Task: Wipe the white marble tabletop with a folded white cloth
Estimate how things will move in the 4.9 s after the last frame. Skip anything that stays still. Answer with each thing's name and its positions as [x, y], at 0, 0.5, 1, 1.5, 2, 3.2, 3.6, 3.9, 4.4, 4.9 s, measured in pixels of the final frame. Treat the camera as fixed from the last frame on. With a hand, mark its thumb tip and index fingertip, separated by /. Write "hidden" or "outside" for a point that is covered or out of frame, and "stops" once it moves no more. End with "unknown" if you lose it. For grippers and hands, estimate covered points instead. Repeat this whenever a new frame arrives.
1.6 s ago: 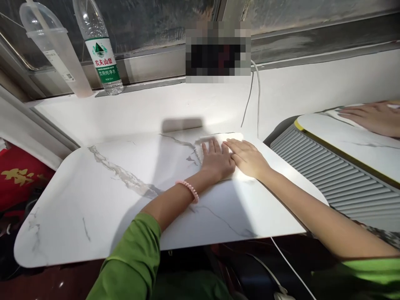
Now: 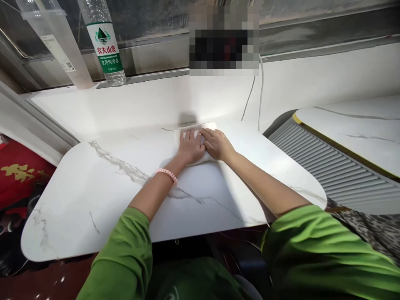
folded white cloth: [198, 145] [202, 196] [172, 148] [167, 141] [165, 149] [140, 140] [141, 153] [145, 179] [131, 165] [117, 147]
left hand: [202, 143]/[199, 132] [213, 199]/[207, 177] [173, 148]/[172, 138] [166, 137]/[166, 129] [166, 149]/[165, 139] [139, 139]/[141, 131] [141, 153]/[141, 143] [145, 183]/[145, 167] [130, 169]/[131, 155] [115, 146]/[117, 138]
right hand: [204, 140]/[198, 131] [216, 192]/[203, 174] [176, 145]/[172, 139] [170, 135]/[166, 129] [169, 146]/[165, 139] [143, 136]/[141, 133] [145, 149]/[142, 141] [149, 178]/[145, 164] [133, 164]/[130, 155] [118, 142]/[117, 138]

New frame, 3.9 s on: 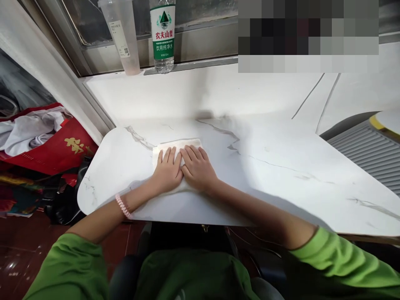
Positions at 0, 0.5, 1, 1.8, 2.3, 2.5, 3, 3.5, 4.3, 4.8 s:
folded white cloth: [179, 165] [165, 150] [150, 132] [152, 160] [141, 134] [141, 134] [109, 192] [117, 147] [183, 163] [203, 175]
left hand: [179, 168]/[179, 153] [164, 153]/[164, 141] [149, 131]/[151, 123] [151, 167]/[154, 152] [140, 134]/[141, 127] [140, 134]/[141, 127] [107, 195]/[113, 175] [117, 149]/[119, 140] [185, 164]/[185, 150] [207, 177]/[206, 159]
right hand: [184, 164]/[180, 151] [167, 149]/[165, 140] [153, 128]/[151, 123] [153, 161]/[153, 148] [142, 131]/[141, 126] [143, 131]/[141, 125] [106, 195]/[111, 172] [118, 146]/[119, 136] [188, 162]/[184, 148] [209, 173]/[204, 157]

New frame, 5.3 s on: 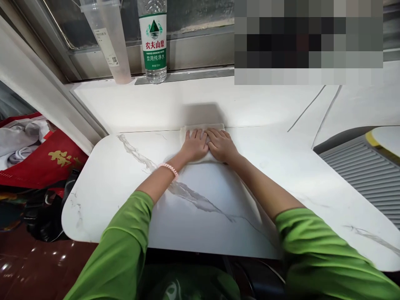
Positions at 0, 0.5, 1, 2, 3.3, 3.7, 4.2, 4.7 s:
folded white cloth: [204, 143] [226, 175] [329, 218] [256, 141] [254, 199] [244, 205] [216, 145] [216, 146]
left hand: [205, 144]/[205, 134] [236, 176]/[228, 158] [358, 229]/[337, 198] [263, 140]/[258, 130] [263, 203]/[258, 182] [254, 213]/[250, 187] [219, 145]/[219, 134] [218, 147]/[218, 135]
right hand: [209, 141]/[204, 133] [235, 173]/[226, 158] [348, 217]/[325, 192] [263, 138]/[258, 130] [265, 202]/[259, 176] [256, 207]/[249, 181] [223, 144]/[218, 133] [223, 146]/[219, 134]

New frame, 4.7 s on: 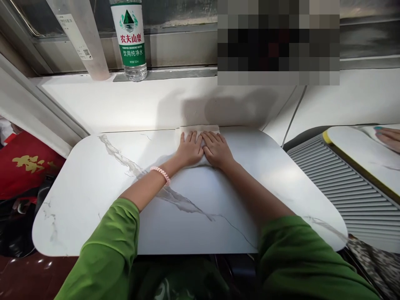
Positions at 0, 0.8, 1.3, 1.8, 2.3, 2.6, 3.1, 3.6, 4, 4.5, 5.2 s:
folded white cloth: [199, 146] [141, 196] [129, 147] [130, 161] [110, 222] [103, 210] [100, 156] [84, 189] [101, 227] [147, 149] [180, 215]
left hand: [201, 147]/[201, 135] [143, 199]/[144, 180] [128, 147]/[130, 137] [129, 164]/[132, 151] [109, 229]/[120, 203] [102, 212]/[112, 190] [99, 154]/[107, 144] [79, 195]/[86, 177] [98, 231]/[105, 207] [145, 151]/[148, 140] [183, 217]/[186, 192]
right hand: [205, 146]/[202, 134] [147, 196]/[143, 177] [132, 144]/[130, 135] [133, 161]/[131, 148] [112, 224]/[112, 202] [104, 207]/[105, 189] [100, 151]/[105, 141] [80, 192]/[83, 169] [95, 229]/[100, 198] [148, 146]/[145, 137] [183, 210]/[178, 186]

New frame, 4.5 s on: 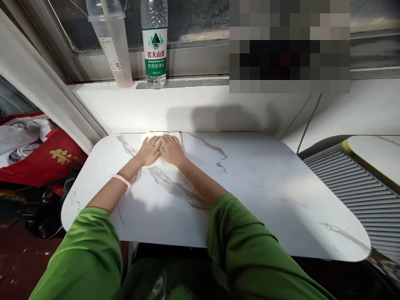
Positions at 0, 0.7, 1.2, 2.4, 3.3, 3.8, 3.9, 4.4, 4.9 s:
folded white cloth: [161, 149] [192, 211] [190, 171] [238, 193] [273, 171] [288, 175] [287, 173] [284, 168] [283, 175]
left hand: [159, 151]/[161, 141] [195, 213]/[198, 190] [192, 171]/[193, 157] [249, 197]/[247, 177] [283, 171]/[274, 156] [298, 179]/[290, 163] [296, 176]/[288, 160] [292, 169]/[284, 155] [294, 183]/[282, 164]
right hand: [162, 147]/[160, 138] [195, 206]/[190, 184] [194, 166]/[189, 154] [249, 189]/[240, 174] [284, 167]/[274, 156] [299, 173]/[284, 161] [298, 169]/[283, 159] [294, 164]/[281, 153] [295, 175]/[281, 161]

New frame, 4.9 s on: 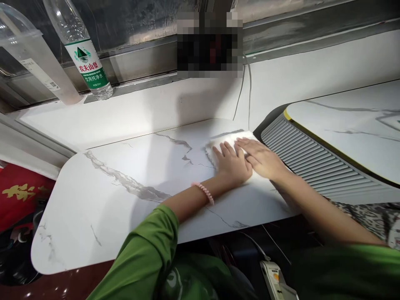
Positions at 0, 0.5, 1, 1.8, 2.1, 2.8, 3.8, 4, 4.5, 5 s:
folded white cloth: [238, 156] [225, 145] [229, 164] [195, 142] [193, 157] [161, 173] [150, 230] [143, 226] [127, 163] [130, 176]
left hand: [246, 161]/[235, 146] [231, 144]/[228, 134] [237, 166]/[231, 150] [198, 140]/[197, 130] [196, 157]/[195, 144] [163, 174]/[164, 159] [156, 235]/[157, 208] [147, 231]/[149, 205] [128, 164]/[131, 153] [131, 182]/[133, 168]
right hand: [246, 154]/[235, 144] [232, 139]/[222, 131] [236, 161]/[227, 145] [200, 136]/[195, 128] [198, 152]/[195, 141] [165, 168]/[163, 155] [155, 227]/[153, 203] [145, 221]/[145, 199] [128, 158]/[128, 153] [131, 175]/[131, 165]

